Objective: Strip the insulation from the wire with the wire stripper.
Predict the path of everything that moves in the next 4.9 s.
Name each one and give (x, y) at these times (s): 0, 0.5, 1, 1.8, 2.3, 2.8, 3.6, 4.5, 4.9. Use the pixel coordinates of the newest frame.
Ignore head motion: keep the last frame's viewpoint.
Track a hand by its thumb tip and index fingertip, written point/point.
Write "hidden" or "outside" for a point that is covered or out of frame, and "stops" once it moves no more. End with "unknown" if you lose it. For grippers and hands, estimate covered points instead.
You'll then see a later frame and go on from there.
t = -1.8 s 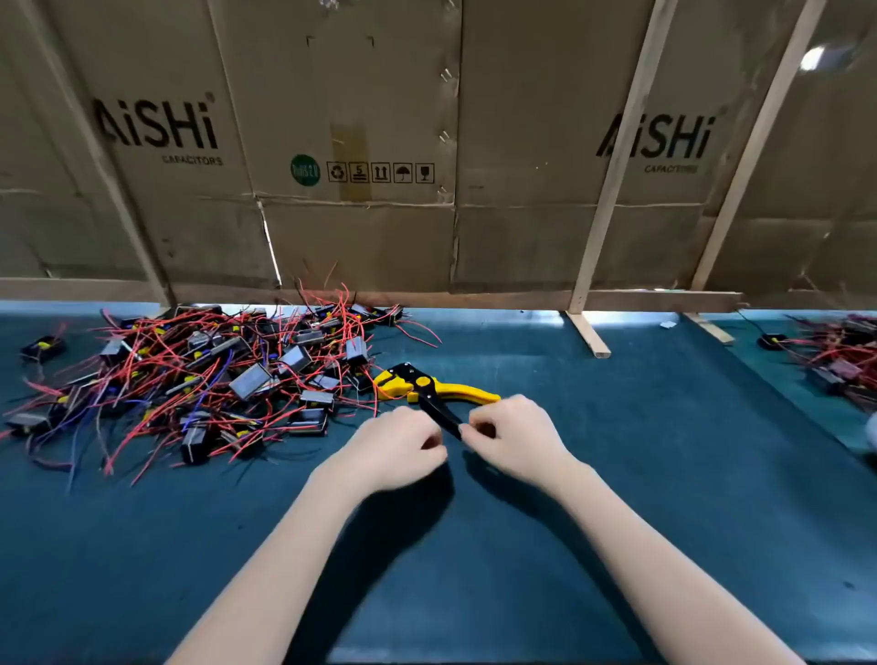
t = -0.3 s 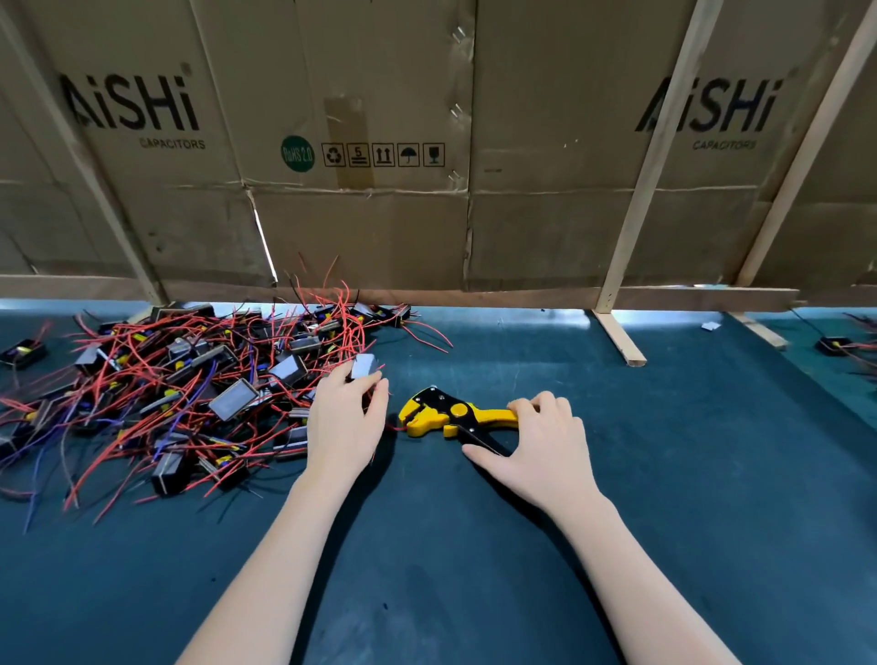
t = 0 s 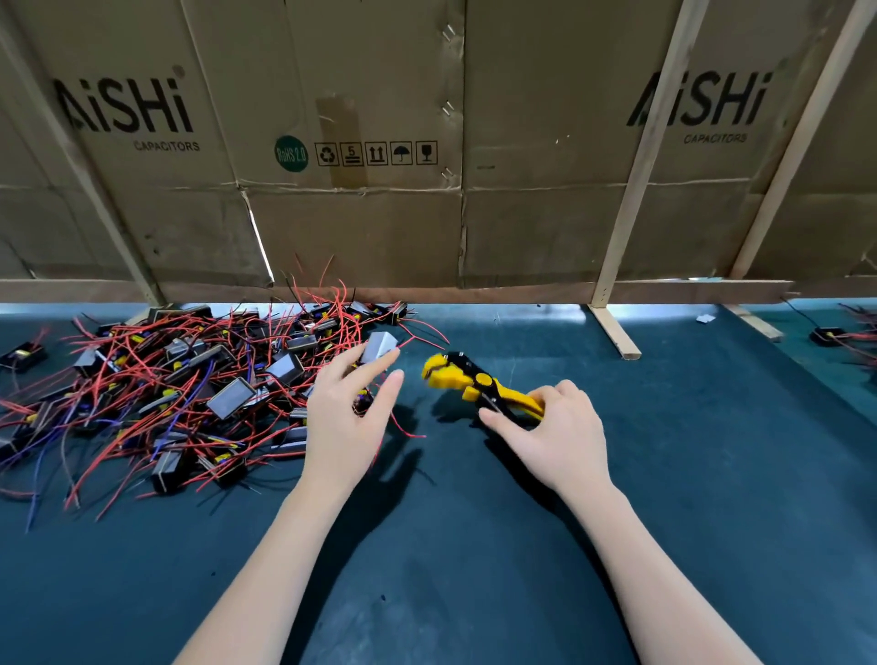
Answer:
yellow and black wire stripper: (486, 387) (563, 372) (555, 379) (542, 361) (532, 376) (546, 373) (517, 403) stops
black module with red wires: (378, 348) (452, 421) (455, 449) (433, 436) (437, 459) (441, 441) (438, 460) (447, 462) (447, 465)
left hand: (397, 376)/(396, 352) (404, 405)/(418, 407) (430, 417)/(455, 441) (434, 414)/(433, 388) (460, 461)/(456, 453) (449, 409)/(461, 412) (446, 431)/(448, 430) (448, 433)/(450, 437) (447, 432)/(450, 440)
right hand: (483, 411)/(525, 416) (522, 404)/(528, 405) (509, 412)/(517, 409) (516, 402)/(527, 403) (515, 427)/(532, 425) (558, 418)/(591, 393) (542, 440)/(572, 418) (538, 413)/(572, 417) (538, 416)/(571, 420)

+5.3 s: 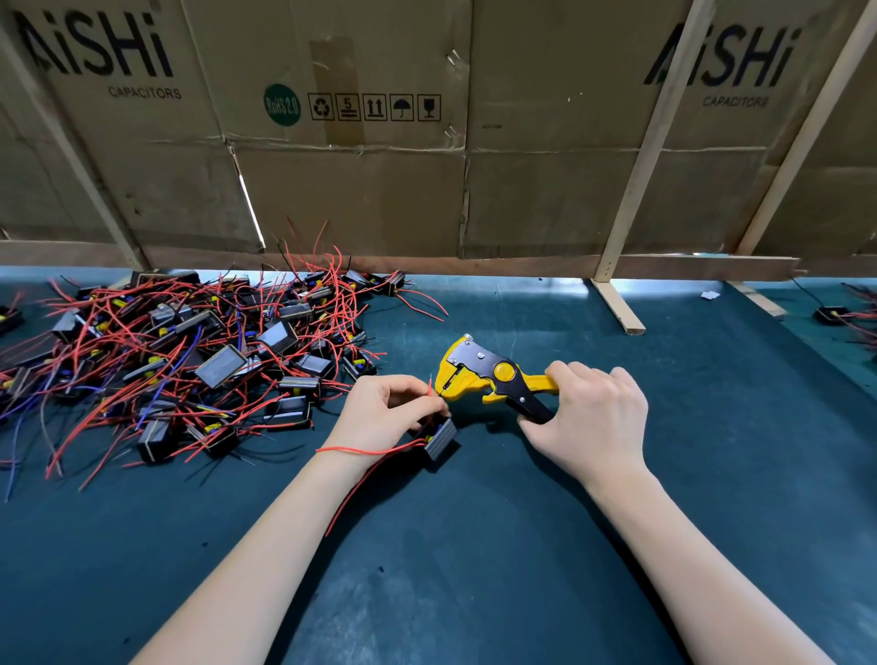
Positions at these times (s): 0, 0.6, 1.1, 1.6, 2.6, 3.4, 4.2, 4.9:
yellow and black wire stripper: (504, 376) (521, 369) (518, 373) (507, 375) (504, 381) (571, 330) (576, 362) (534, 343)
black module with red wires: (437, 436) (440, 445) (437, 451) (438, 450) (435, 451) (514, 407) (609, 404) (712, 400)
black module with red wires: (358, 366) (358, 366) (358, 366) (358, 366) (358, 366) (358, 366) (384, 400) (408, 432)
left hand: (438, 405)/(441, 413) (441, 408)/(448, 410) (444, 410)/(453, 418) (443, 406)/(453, 419) (442, 410)/(453, 421) (464, 412)/(469, 354) (362, 392)/(361, 363) (414, 388)/(420, 367)
right hand: (530, 401)/(565, 408) (542, 398)/(578, 383) (538, 408)/(571, 388) (534, 405)/(564, 387) (528, 422)/(564, 416) (554, 365)/(599, 358) (568, 393)/(617, 395) (510, 377)/(538, 397)

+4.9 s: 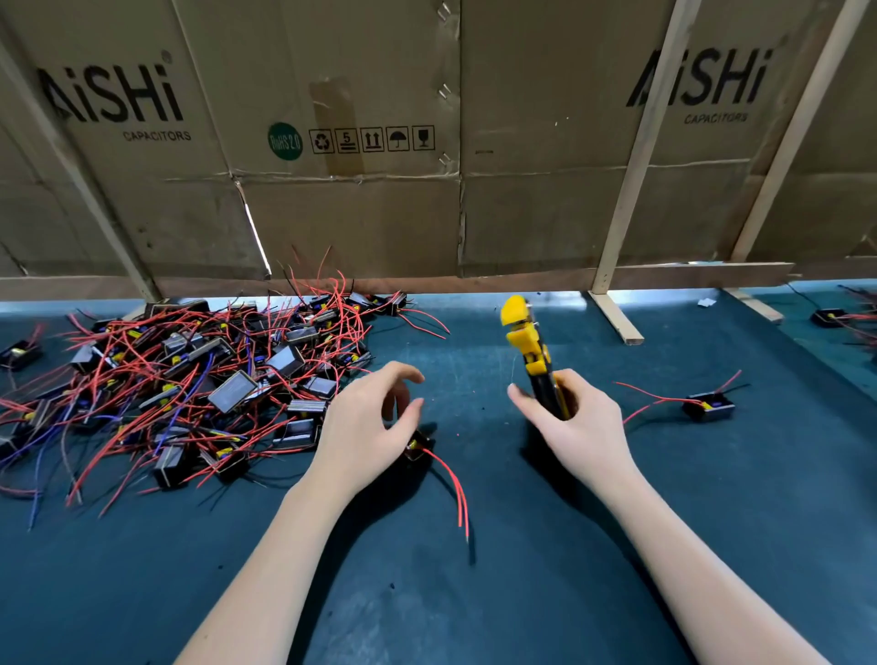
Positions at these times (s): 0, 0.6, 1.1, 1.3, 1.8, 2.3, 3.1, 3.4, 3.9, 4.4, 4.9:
yellow and black wire stripper: (534, 357) (572, 365) (546, 373) (546, 382) (530, 378) (513, 386) (516, 392) (516, 393) (515, 404) (540, 385) (532, 380)
black module with red wires: (415, 447) (411, 441) (431, 458) (430, 453) (448, 466) (458, 467) (458, 471) (457, 472) (454, 475) (446, 477) (426, 482)
left hand: (420, 404)/(425, 384) (409, 393)/(385, 421) (450, 424)/(452, 426) (440, 415)/(445, 417) (458, 413)/(459, 417) (452, 413)/(451, 422) (452, 423)/(454, 431) (450, 424)/(455, 433) (451, 425)/(455, 434) (454, 431)/(457, 430) (457, 427)/(462, 434)
right hand: (512, 390)/(541, 409) (543, 380)/(543, 389) (538, 401)/(574, 406) (552, 418)/(584, 398) (540, 412)/(582, 393) (525, 411)/(564, 397) (531, 413)/(567, 405) (530, 415)/(567, 406) (520, 434)/(563, 431) (544, 413)/(588, 403) (532, 407)/(577, 393)

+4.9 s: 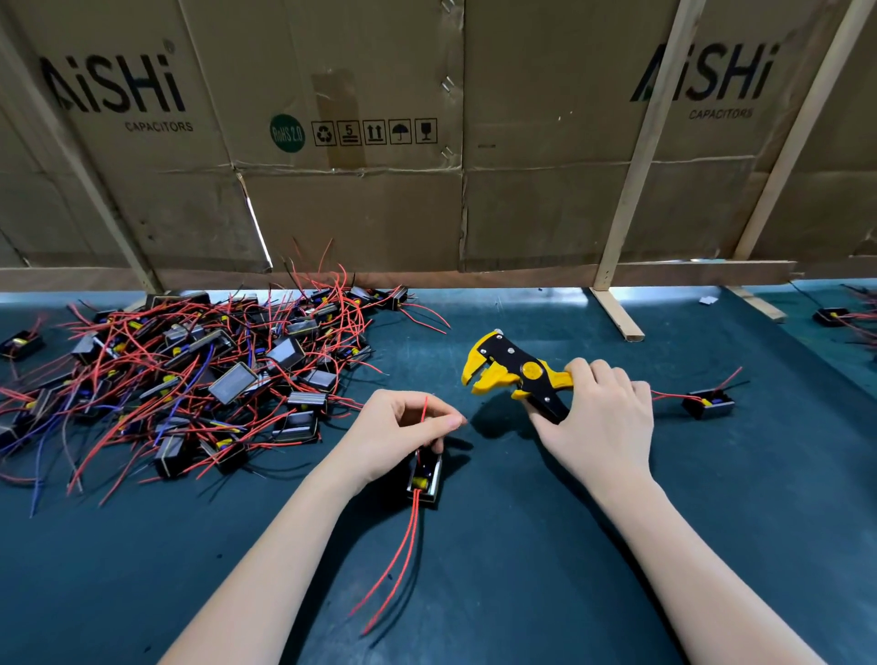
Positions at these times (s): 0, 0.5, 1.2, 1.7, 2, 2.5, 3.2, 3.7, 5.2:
yellow and black wire stripper: (532, 376) (537, 376) (537, 378) (538, 375) (533, 378) (523, 381) (514, 388) stops
black module with red wires: (425, 474) (400, 468) (396, 470) (390, 463) (410, 475) (417, 482) (424, 480) (428, 481) (429, 486)
left hand: (457, 421)/(461, 427) (450, 414)/(455, 426) (450, 430)/(445, 393) (409, 413)/(429, 409) (444, 423)/(462, 410) (435, 418)/(457, 421) (452, 417)/(461, 432) (454, 413)/(459, 433) (451, 421)/(456, 438)
right hand: (531, 402)/(577, 388) (532, 401)/(578, 392) (534, 403)/(577, 392) (534, 402)/(579, 391) (537, 408)/(578, 391) (534, 412)/(571, 394) (527, 409)/(564, 392) (525, 405)/(563, 394) (519, 411)/(561, 408)

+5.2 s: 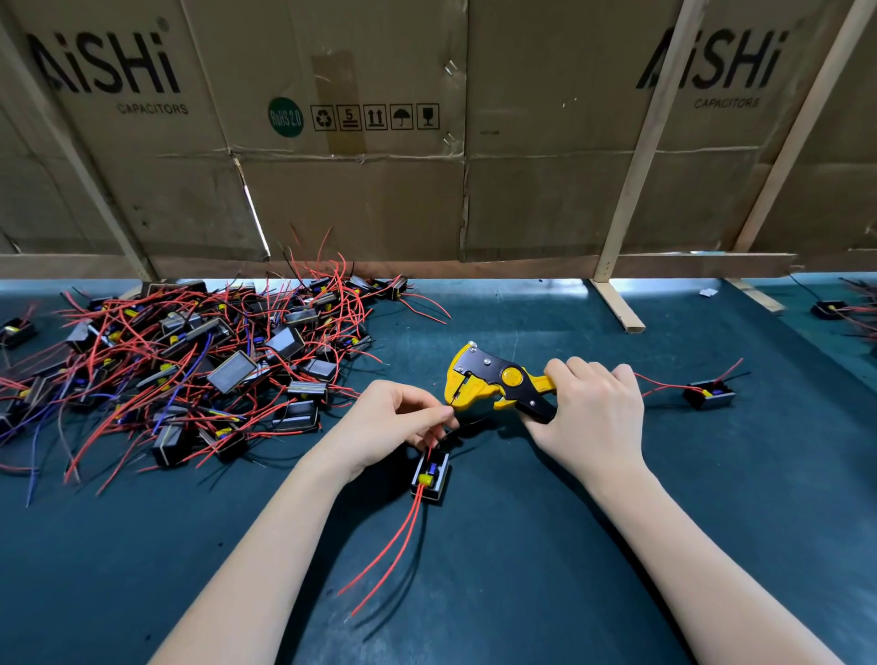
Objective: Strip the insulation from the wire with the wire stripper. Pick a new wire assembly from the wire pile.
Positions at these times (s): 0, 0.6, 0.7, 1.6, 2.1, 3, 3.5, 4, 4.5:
yellow and black wire stripper: (511, 381) (511, 381) (511, 381) (538, 371) (534, 373) (552, 369) (550, 352) (565, 344) (579, 342)
black module with red wires: (430, 476) (429, 475) (429, 476) (399, 484) (383, 490) (647, 383) stops
left hand: (452, 411)/(457, 428) (449, 410)/(457, 430) (449, 411)/(456, 429) (443, 410)/(450, 428) (449, 410)/(431, 417) (392, 337)/(402, 318) (324, 372)/(325, 364) (320, 373)/(326, 369) (337, 369)/(335, 353)
right hand: (519, 400)/(562, 398) (518, 401)/(560, 396) (518, 402)/(560, 397) (533, 396)/(578, 387) (528, 396)/(570, 384) (539, 391)/(583, 391) (524, 374)/(558, 388) (532, 358)/(575, 397) (546, 352)/(588, 395)

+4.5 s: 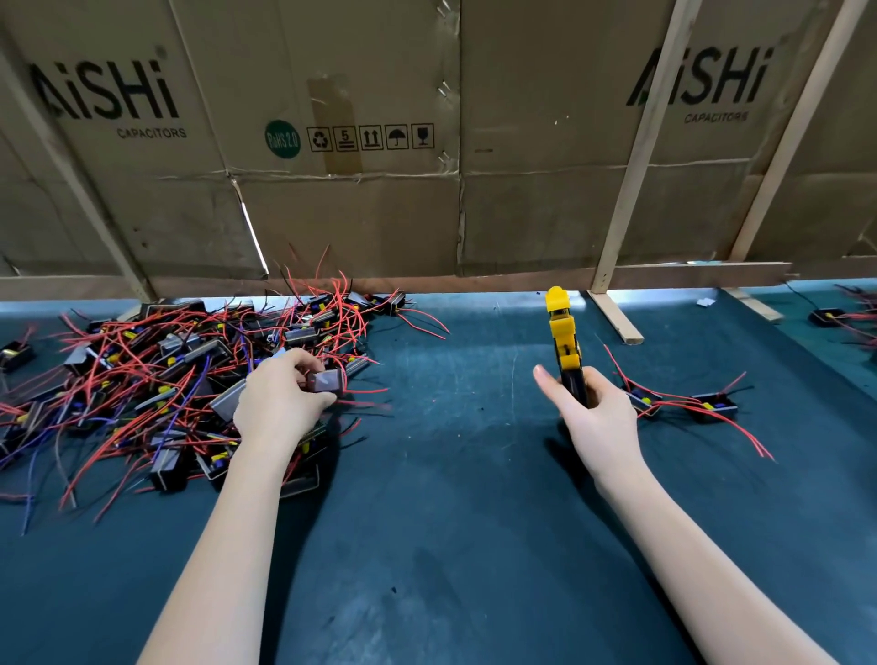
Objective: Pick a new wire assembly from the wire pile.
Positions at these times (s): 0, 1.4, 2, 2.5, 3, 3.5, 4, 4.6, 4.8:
grey-faced module with red wires: (325, 383) (317, 366) (344, 321) hidden hidden hidden (256, 379) stops
black module with red wires: hidden hidden hidden hidden hidden (317, 350) (440, 478) stops
left hand: (328, 389)/(325, 373) (329, 365)/(311, 364) (329, 316)/(346, 313) (285, 369)/(282, 340) (325, 411)/(333, 399) (285, 300)/(285, 292) (438, 421)/(444, 412) (391, 491)/(420, 463) (437, 491)/(449, 473)

